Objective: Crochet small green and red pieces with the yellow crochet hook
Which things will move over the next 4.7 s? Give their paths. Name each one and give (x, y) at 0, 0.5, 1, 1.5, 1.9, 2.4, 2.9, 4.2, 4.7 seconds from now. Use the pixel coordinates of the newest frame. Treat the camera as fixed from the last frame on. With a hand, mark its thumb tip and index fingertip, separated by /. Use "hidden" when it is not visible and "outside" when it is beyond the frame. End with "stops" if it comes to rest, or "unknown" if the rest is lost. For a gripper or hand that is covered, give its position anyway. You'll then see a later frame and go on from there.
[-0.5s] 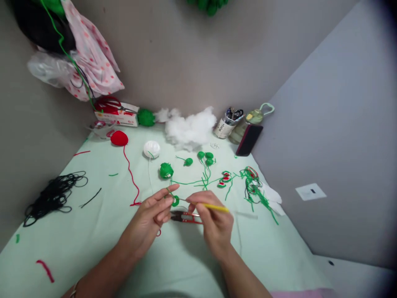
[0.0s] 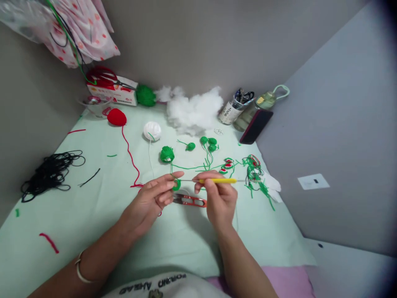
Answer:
yellow crochet hook: (218, 180) (213, 177) (215, 194) (218, 181) (213, 184) (215, 192) (210, 185) (213, 182) (210, 181)
small green crochet piece: (176, 185) (182, 191) (176, 184) (177, 184) (183, 187) (179, 187) stops
left hand: (178, 183)/(183, 175) (182, 186)/(186, 174) (178, 181)/(181, 172) (178, 181)/(182, 173) (184, 186)/(187, 173) (180, 183)/(181, 170) (182, 184)/(181, 167) (181, 183)/(181, 167) (180, 184)/(186, 175)
right hand: (204, 180)/(195, 179) (203, 179)/(193, 181) (196, 187)/(186, 183) (203, 180)/(194, 180) (194, 181)/(186, 181) (195, 189)/(185, 185) (194, 184)/(184, 183) (197, 183)/(187, 182) (197, 179)/(189, 180)

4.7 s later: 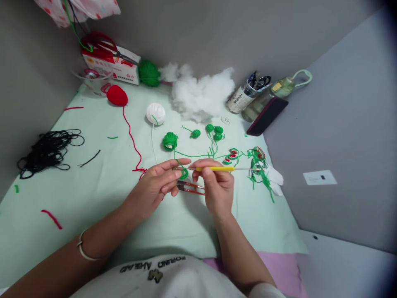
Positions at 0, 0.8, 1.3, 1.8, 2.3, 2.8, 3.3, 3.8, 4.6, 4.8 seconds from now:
yellow crochet hook: (218, 169) (220, 163) (207, 195) (226, 173) (221, 169) (221, 175) (216, 189) (207, 188) (219, 167) (221, 163)
green yarn ball with white core: (170, 141) (170, 141) (170, 141) (170, 141) (170, 141) (170, 141) (169, 143) (168, 147) (169, 151) (168, 154)
left hand: (186, 170)/(191, 162) (186, 172)/(190, 160) (183, 168)/(188, 159) (183, 167)/(188, 160) (184, 170)/(186, 160) (187, 171)/(187, 159) (186, 172)/(186, 156) (187, 173)/(187, 155) (188, 175)/(193, 158) (184, 173)/(193, 162)
right hand: (205, 167)/(196, 167) (210, 164)/(201, 167) (194, 179)/(186, 174) (208, 171)/(198, 168) (209, 169)/(200, 169) (204, 173)/(195, 170) (195, 181)/(184, 176) (194, 176)/(184, 173) (208, 167)/(199, 168) (214, 160)/(206, 164)

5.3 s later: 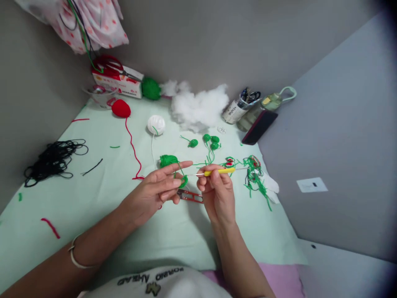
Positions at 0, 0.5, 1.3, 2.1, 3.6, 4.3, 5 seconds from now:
yellow crochet hook: (220, 171) (243, 181) (237, 169) (248, 194) (250, 177) (251, 183) (254, 186)
small green crochet piece: (183, 181) (206, 184) (202, 176) (204, 175) (201, 174) (210, 180) (204, 174)
green yarn ball with white core: (168, 161) (168, 149) (171, 150) stops
left hand: (186, 178)/(194, 164) (210, 179)/(218, 158) (206, 172)/(210, 158) (207, 171)/(206, 159) (202, 172)/(211, 164) (211, 178)/(214, 162) (207, 172)/(209, 159)
right hand: (215, 169)/(207, 170) (236, 176)/(229, 176) (229, 166)/(221, 169) (223, 185)/(215, 178) (238, 171)/(229, 172) (231, 176)/(224, 175) (230, 179)/(222, 174)

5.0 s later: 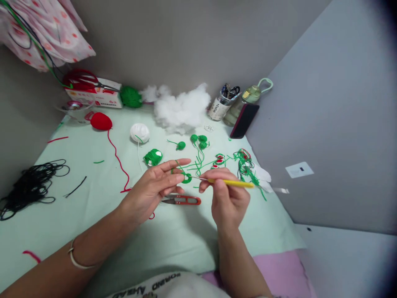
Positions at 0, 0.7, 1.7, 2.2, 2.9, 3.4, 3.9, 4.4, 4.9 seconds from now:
yellow crochet hook: (233, 183) (223, 183) (205, 209) (231, 176) (234, 175) (234, 181) (222, 181) (230, 190) (227, 175)
left hand: (188, 175)/(191, 161) (190, 180)/(195, 165) (191, 180)/(188, 157) (189, 179)/(191, 159) (191, 179)/(187, 174) (189, 178)/(186, 173) (192, 181)/(191, 164) (187, 176)/(187, 160) (187, 177)/(188, 159)
right hand: (212, 179)/(201, 176) (207, 177)/(198, 176) (193, 186)/(186, 180) (216, 173)/(207, 173) (219, 173)/(212, 172) (217, 177)/(210, 174) (203, 179)/(197, 177) (206, 185)/(198, 180) (212, 176)/(201, 175)

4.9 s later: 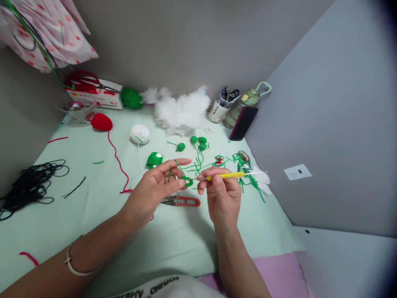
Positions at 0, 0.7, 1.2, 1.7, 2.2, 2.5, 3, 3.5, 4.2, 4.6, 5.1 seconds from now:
yellow crochet hook: (227, 176) (224, 181) (236, 183) (233, 183) (231, 179) (222, 182) (227, 180) (229, 182) (226, 209) (222, 218) (231, 186)
left hand: (187, 179)/(188, 161) (190, 183)/(194, 167) (189, 182)/(190, 162) (189, 178)/(190, 162) (185, 177)/(191, 167) (190, 183)/(195, 169) (190, 180)/(192, 167) (189, 178)/(190, 166) (186, 178)/(186, 165) (184, 176)/(184, 168) (187, 177)/(184, 158)
right hand: (211, 177)/(201, 177) (208, 178)/(200, 178) (216, 182)/(206, 182) (213, 180)/(205, 177) (213, 176)/(205, 175) (206, 179)/(199, 177) (212, 177)/(204, 177) (213, 180)/(204, 179) (201, 194)/(192, 189) (197, 198)/(188, 194) (215, 179)/(206, 178)

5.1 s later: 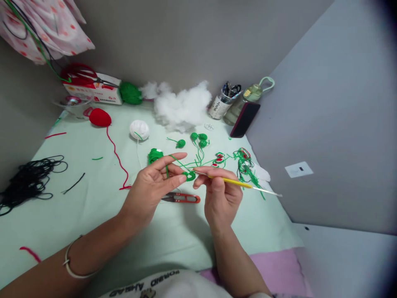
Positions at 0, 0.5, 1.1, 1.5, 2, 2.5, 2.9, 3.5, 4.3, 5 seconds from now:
yellow crochet hook: (233, 182) (234, 194) (202, 213) (229, 176) (227, 179) (222, 185) (231, 176) (219, 175) (220, 198) (190, 228)
small green crochet piece: (190, 175) (187, 178) (187, 177) (185, 176) (187, 181) (187, 179) (184, 175) (186, 180) (185, 204) (171, 211)
red thread snips: (183, 198) (183, 198) (183, 198) (183, 198) (183, 198) (183, 198) (183, 198) (183, 198) (183, 198) (187, 188)
left hand: (188, 173)/(185, 154) (187, 173)/(186, 158) (190, 175)/(188, 156) (185, 172)/(188, 155) (191, 177)/(193, 158) (192, 176)/(191, 160) (189, 172)/(188, 155) (190, 176)/(192, 162) (190, 195)/(192, 195) (176, 206)/(181, 180)
right hand: (216, 175)/(207, 174) (209, 185)/(201, 181) (189, 188)/(181, 182) (215, 173)/(208, 173) (211, 175)/(204, 174) (200, 179)/(193, 173) (211, 175)/(201, 172) (205, 171)/(197, 171) (202, 195)/(193, 192) (194, 190)/(188, 190)

